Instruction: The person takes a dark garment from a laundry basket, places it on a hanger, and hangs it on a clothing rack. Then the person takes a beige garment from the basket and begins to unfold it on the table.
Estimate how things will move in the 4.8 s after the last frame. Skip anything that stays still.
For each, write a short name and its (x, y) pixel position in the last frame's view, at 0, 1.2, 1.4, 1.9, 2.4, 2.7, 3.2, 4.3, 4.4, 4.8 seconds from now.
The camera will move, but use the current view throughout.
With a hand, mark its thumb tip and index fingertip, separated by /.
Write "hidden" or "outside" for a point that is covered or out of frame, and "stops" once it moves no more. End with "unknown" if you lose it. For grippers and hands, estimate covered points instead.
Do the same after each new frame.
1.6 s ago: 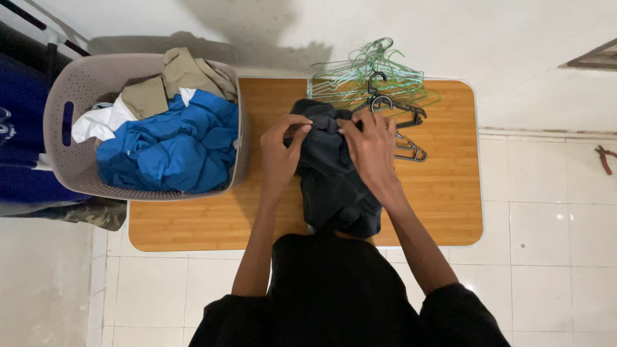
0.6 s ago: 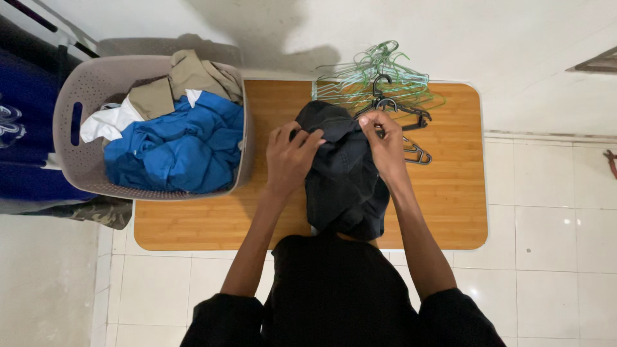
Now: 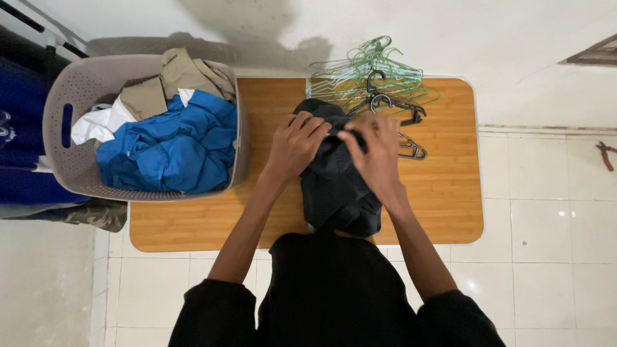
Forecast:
left hand: (324, 135)/(327, 125) (288, 113)/(283, 107) (300, 135)/(311, 123) (305, 132)/(312, 119) (316, 131)/(314, 130) (308, 131)/(305, 127) (308, 132)/(306, 126) (322, 149)/(318, 131) (312, 139)/(313, 135) (319, 136)/(318, 131)
right hand: (342, 134)/(351, 127) (357, 126)/(362, 126) (354, 129)/(358, 125) (356, 129)/(358, 125) (344, 142)/(343, 132) (347, 141)/(348, 131) (340, 139)/(337, 131) (341, 125)/(338, 116) (341, 126)/(338, 118) (340, 144)/(339, 132)

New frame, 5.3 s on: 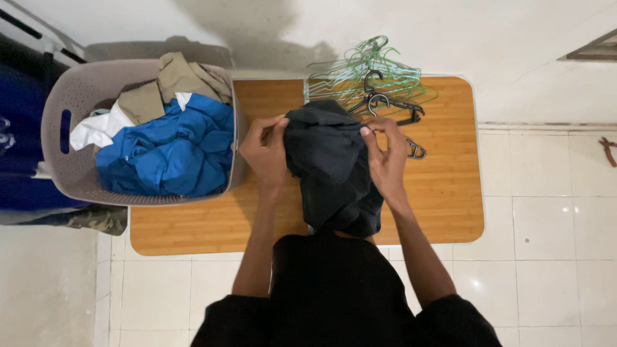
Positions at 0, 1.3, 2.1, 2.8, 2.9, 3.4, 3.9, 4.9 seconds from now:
left hand: (283, 119)/(280, 118) (304, 144)/(314, 130) (303, 125)/(299, 121) (317, 139)/(316, 134) (309, 139)/(308, 134) (324, 150)/(325, 138) (314, 148)/(324, 137) (317, 127)/(312, 124)
right hand: (364, 128)/(370, 127) (343, 143)/(339, 137) (355, 144)/(360, 143) (350, 145)/(351, 141) (360, 134)/(362, 131) (354, 135)/(361, 130) (348, 138)/(353, 133) (342, 165)/(347, 150)

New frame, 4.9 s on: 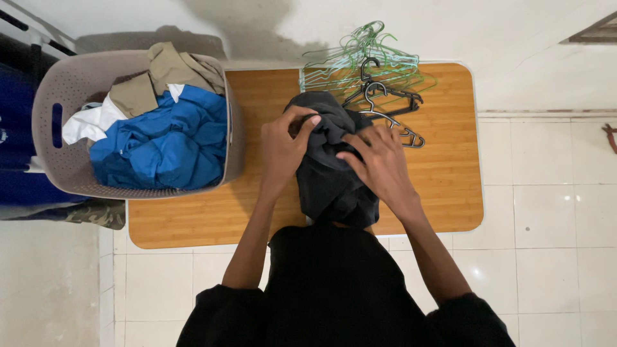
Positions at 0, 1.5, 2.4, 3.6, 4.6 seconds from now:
dark grey jeans: (333, 164) (340, 151) (340, 168) (342, 172) (341, 164)
left hand: (317, 119)/(312, 115) (291, 120)/(284, 116) (334, 134)/(336, 123) (358, 138)/(345, 116) (328, 122)/(321, 118)
right hand: (343, 157)/(348, 142) (411, 117)/(405, 109) (358, 140)/(359, 125) (366, 120)/(370, 110) (349, 128)/(360, 113)

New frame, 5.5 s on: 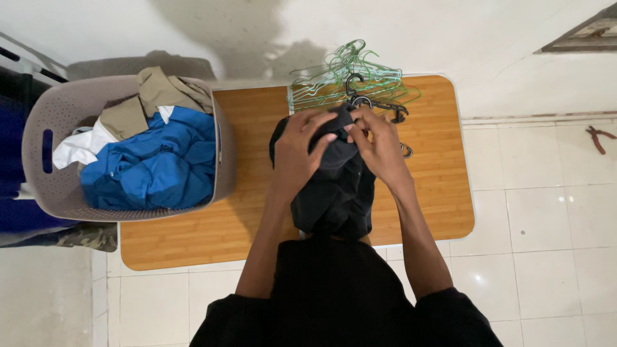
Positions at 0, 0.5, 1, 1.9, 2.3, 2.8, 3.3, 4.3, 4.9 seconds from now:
left hand: (332, 134)/(331, 115) (310, 124)/(307, 115) (306, 117)/(303, 110) (309, 118)/(307, 115) (308, 121)/(307, 117) (325, 143)/(328, 132) (306, 126)/(305, 120) (323, 146)/(340, 127) (313, 123)/(311, 114)
right hand: (348, 126)/(349, 121) (334, 149)/(342, 143) (340, 139)/(350, 122) (355, 128)/(358, 123) (330, 149)/(336, 135) (333, 158)/(329, 152) (341, 155)/(345, 154) (354, 127)/(357, 126) (364, 124)/(368, 122)

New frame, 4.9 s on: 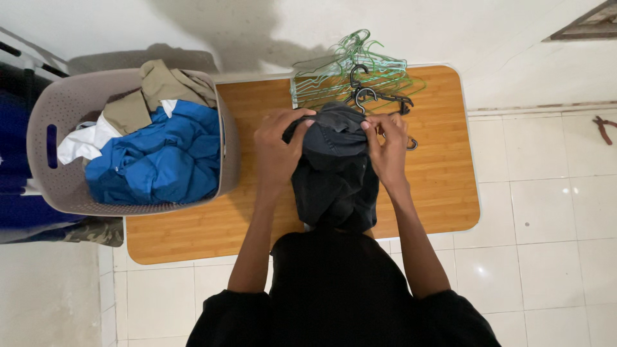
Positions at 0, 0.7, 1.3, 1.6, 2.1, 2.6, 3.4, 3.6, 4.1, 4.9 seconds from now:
dark grey jeans: (334, 168) (331, 171) (329, 171) (324, 172) (330, 175) (332, 178) (318, 181) (316, 183) (322, 176) (322, 172)
left hand: (310, 122)/(308, 112) (319, 124)/(315, 117) (323, 123)/(317, 114) (310, 116)/(303, 109) (332, 142)/(338, 135) (345, 151)/(343, 119) (281, 157)/(267, 145) (277, 155)/(274, 152) (308, 153)/(309, 147) (284, 153)/(284, 140)
right hand: (362, 122)/(367, 120) (357, 132)/(357, 121) (359, 131)/(364, 121) (357, 137)/(360, 130) (368, 126)/(370, 125) (388, 138)/(386, 136) (323, 159)/(323, 149) (317, 157)/(318, 146) (322, 145)/(317, 136) (357, 155)/(358, 143)

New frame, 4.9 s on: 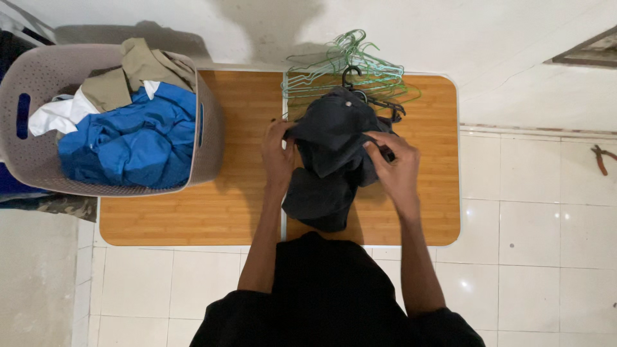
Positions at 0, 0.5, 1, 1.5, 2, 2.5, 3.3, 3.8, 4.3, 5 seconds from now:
dark grey jeans: (330, 158) (338, 164) (340, 155) (333, 152) (334, 173) (330, 173) (328, 172) (312, 182) (304, 190) (288, 199)
left hand: (293, 135)/(294, 122) (329, 143)/(338, 132) (320, 138)/(307, 120) (313, 137)/(319, 129) (321, 158)/(319, 145) (328, 147)/(333, 129) (314, 151)/(303, 140) (274, 166)/(264, 160) (288, 168)/(285, 159) (316, 162)/(313, 145)
right hand: (368, 144)/(370, 132) (336, 147)/(342, 124) (366, 130)/(368, 123) (376, 135)/(383, 112) (346, 155)/(353, 147) (342, 166)/(346, 157) (336, 157)/(347, 147) (336, 166)/(348, 167) (342, 157)/(350, 140) (342, 151)/(346, 144)

